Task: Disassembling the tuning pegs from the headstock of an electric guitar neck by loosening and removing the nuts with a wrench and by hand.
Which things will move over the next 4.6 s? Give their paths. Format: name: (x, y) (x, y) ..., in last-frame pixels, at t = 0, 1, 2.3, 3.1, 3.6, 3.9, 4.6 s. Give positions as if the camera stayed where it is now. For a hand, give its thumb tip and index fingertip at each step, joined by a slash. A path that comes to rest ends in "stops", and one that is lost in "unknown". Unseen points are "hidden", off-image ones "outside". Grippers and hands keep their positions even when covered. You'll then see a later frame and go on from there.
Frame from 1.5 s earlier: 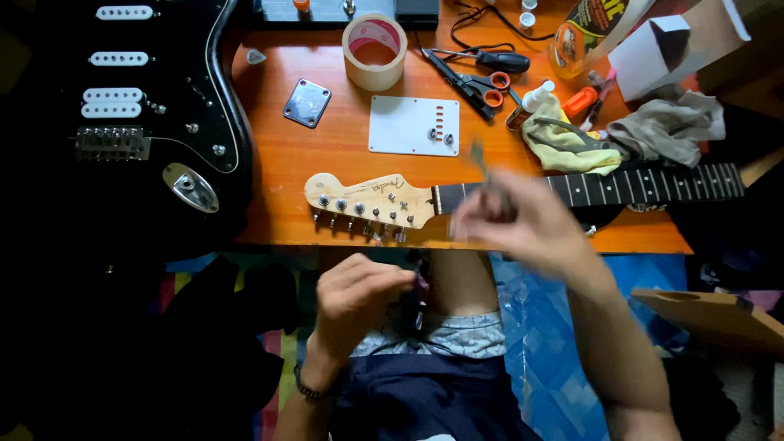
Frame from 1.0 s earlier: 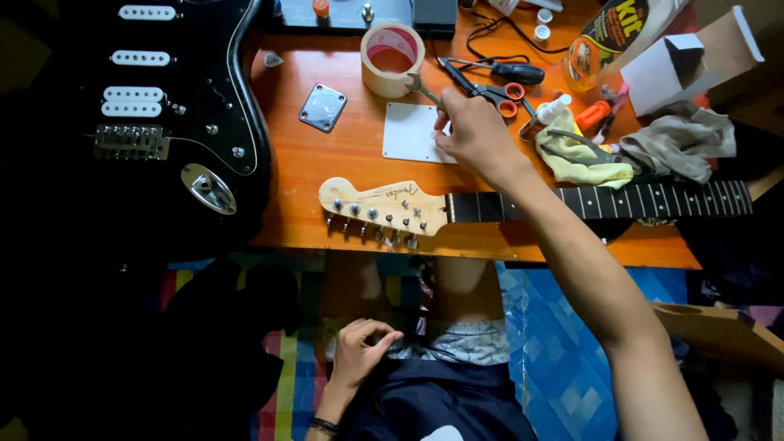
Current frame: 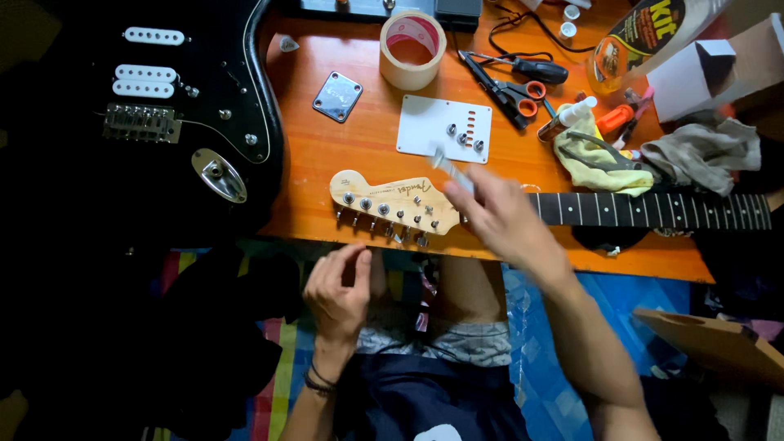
silver combination wrench: (463, 181) (385, 250) (394, 264) (361, 243) (357, 242) (355, 240) (389, 249)
left hand: (369, 253)/(365, 246) (376, 229)/(372, 226) (375, 229)/(371, 227) (376, 243)/(370, 224) (375, 240)/(365, 219) (380, 245)/(366, 219) (374, 234)/(363, 223)
right hand: (447, 190)/(461, 208) (379, 248)/(369, 254) (387, 261)/(376, 276) (356, 240)/(348, 247) (351, 238)/(341, 245) (349, 235)/(337, 242) (382, 255)/(366, 266)

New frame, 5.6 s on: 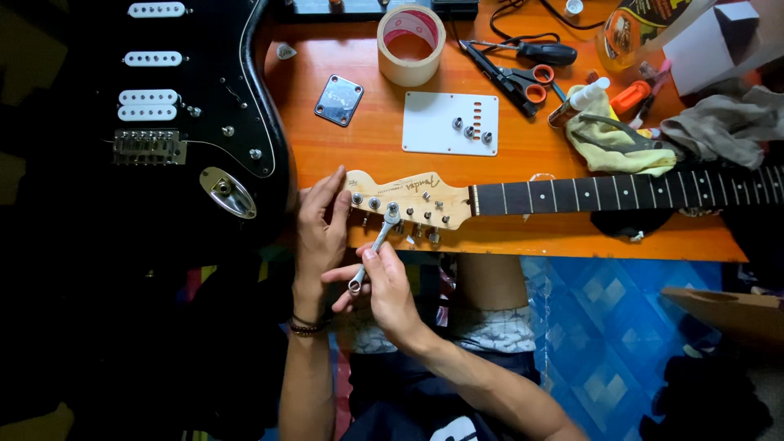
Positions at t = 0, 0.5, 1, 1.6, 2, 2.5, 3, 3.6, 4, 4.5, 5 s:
silver combination wrench: (374, 251) (373, 244) (387, 249) (379, 257) (376, 246) (369, 251) (374, 248) (382, 247) (398, 252) (411, 254) (414, 248)
right hand: (369, 252)/(360, 253) (367, 244)/(357, 245) (381, 249)/(372, 252) (370, 255)/(364, 257) (365, 246)/(359, 249) (358, 249)/(352, 252) (362, 248)/(356, 249) (371, 249)/(364, 251) (387, 257)/(380, 260) (403, 260)/(393, 262) (408, 251)/(395, 258)

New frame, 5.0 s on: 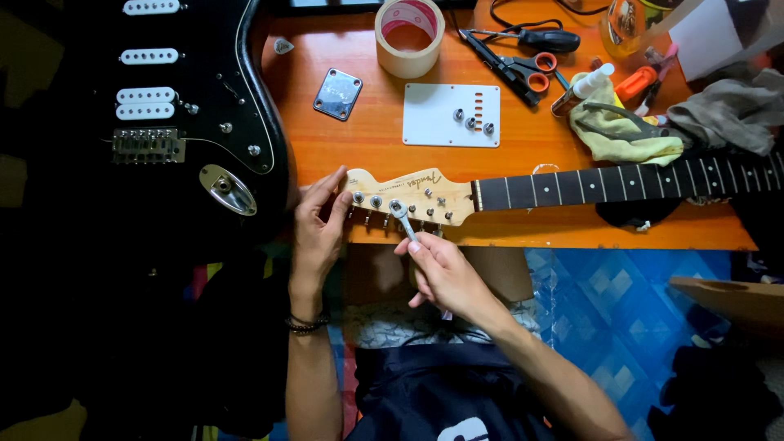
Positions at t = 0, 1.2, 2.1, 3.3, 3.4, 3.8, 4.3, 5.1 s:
silver combination wrench: (415, 243) (425, 231) (447, 169) (394, 173) (394, 173) (395, 172) (416, 180) (424, 185)
right hand: (410, 246)/(397, 254) (423, 236)/(425, 260) (446, 166)/(442, 177) (395, 182)/(398, 178) (394, 182)/(401, 175) (395, 185)/(395, 178) (406, 187)/(419, 188) (417, 185)/(422, 183)

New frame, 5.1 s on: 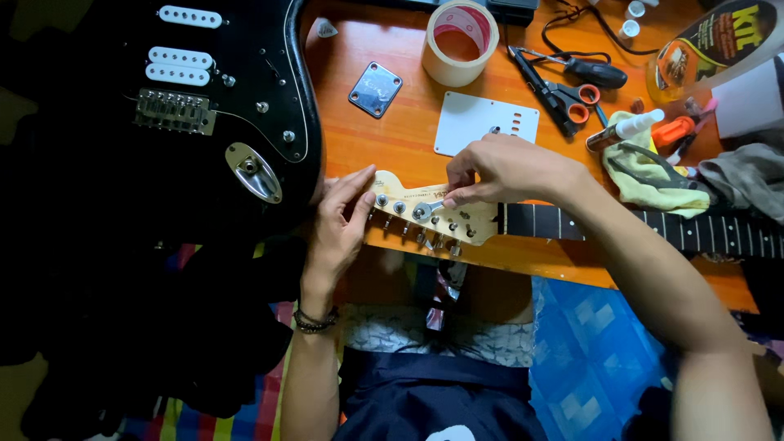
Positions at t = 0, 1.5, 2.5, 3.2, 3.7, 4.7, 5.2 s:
silver combination wrench: (454, 198) (449, 192) (455, 203) (418, 176) (412, 177) (471, 202) (480, 196)
left hand: (371, 194)/(375, 167) (371, 194)/(373, 167) (372, 193)/(374, 168) (372, 194)/(374, 166) (373, 192)/(375, 167) (371, 194)/(374, 167) (412, 215)/(417, 199)
right hand: (448, 198)/(452, 196) (443, 193)/(457, 194) (444, 207)/(468, 202) (422, 193)/(407, 164) (413, 189)/(406, 160) (463, 209)/(481, 207) (469, 198)/(486, 197)

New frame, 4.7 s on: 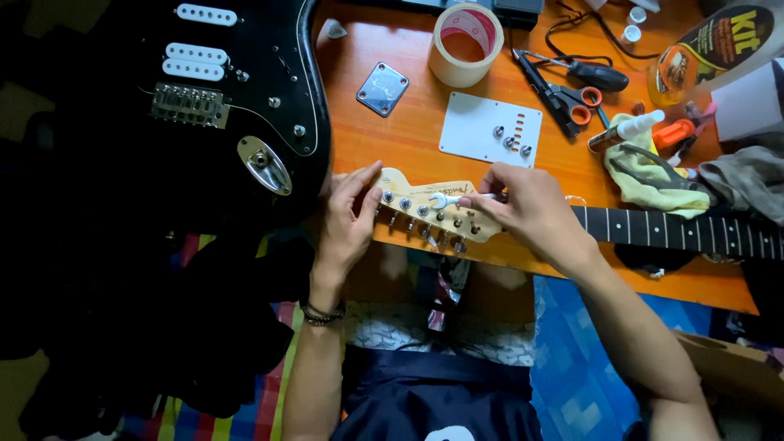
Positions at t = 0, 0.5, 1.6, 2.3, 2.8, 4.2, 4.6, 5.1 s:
silver combination wrench: (475, 198) (484, 192) (487, 191) (463, 203) (449, 187) (446, 180) (436, 176) (427, 175)
left hand: (378, 190)/(380, 163) (417, 211)/(422, 194) (428, 207)/(423, 201) (402, 211)/(397, 177) (401, 209)/(396, 175) stops
right hand: (468, 205)/(485, 203) (474, 194)/(490, 194) (476, 191)/(493, 195) (456, 204)/(470, 199) (452, 188)/(455, 187) (442, 184)/(447, 175) (429, 186)/(438, 178) (422, 189)/(422, 170)

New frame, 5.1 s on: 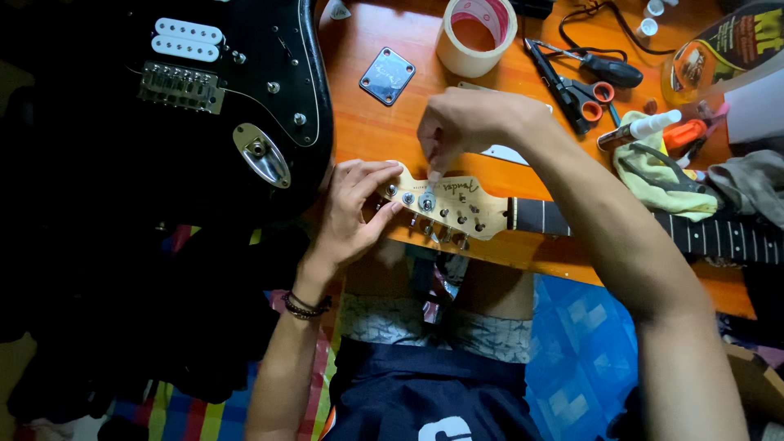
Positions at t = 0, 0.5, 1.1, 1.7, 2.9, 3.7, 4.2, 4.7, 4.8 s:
silver combination wrench: (434, 170) (409, 178) (526, 163) (535, 171) (541, 172) (538, 172) (536, 176) (519, 185) (520, 186)
left hand: (401, 204)/(403, 171) (399, 205)/(395, 171) (423, 204)/(430, 203) (398, 210)/(422, 197) (416, 199)/(423, 196) (416, 204)/(421, 193) (416, 208)/(423, 202) (417, 212)/(430, 205) (417, 210)/(433, 206)
right hand: (429, 185)/(429, 164) (417, 186)/(401, 165) (511, 166)/(521, 174) (524, 168)/(529, 187) (530, 170)/(534, 189) (530, 169)/(533, 185) (529, 167)/(531, 185) (508, 181)/(519, 185) (508, 181)/(519, 185)

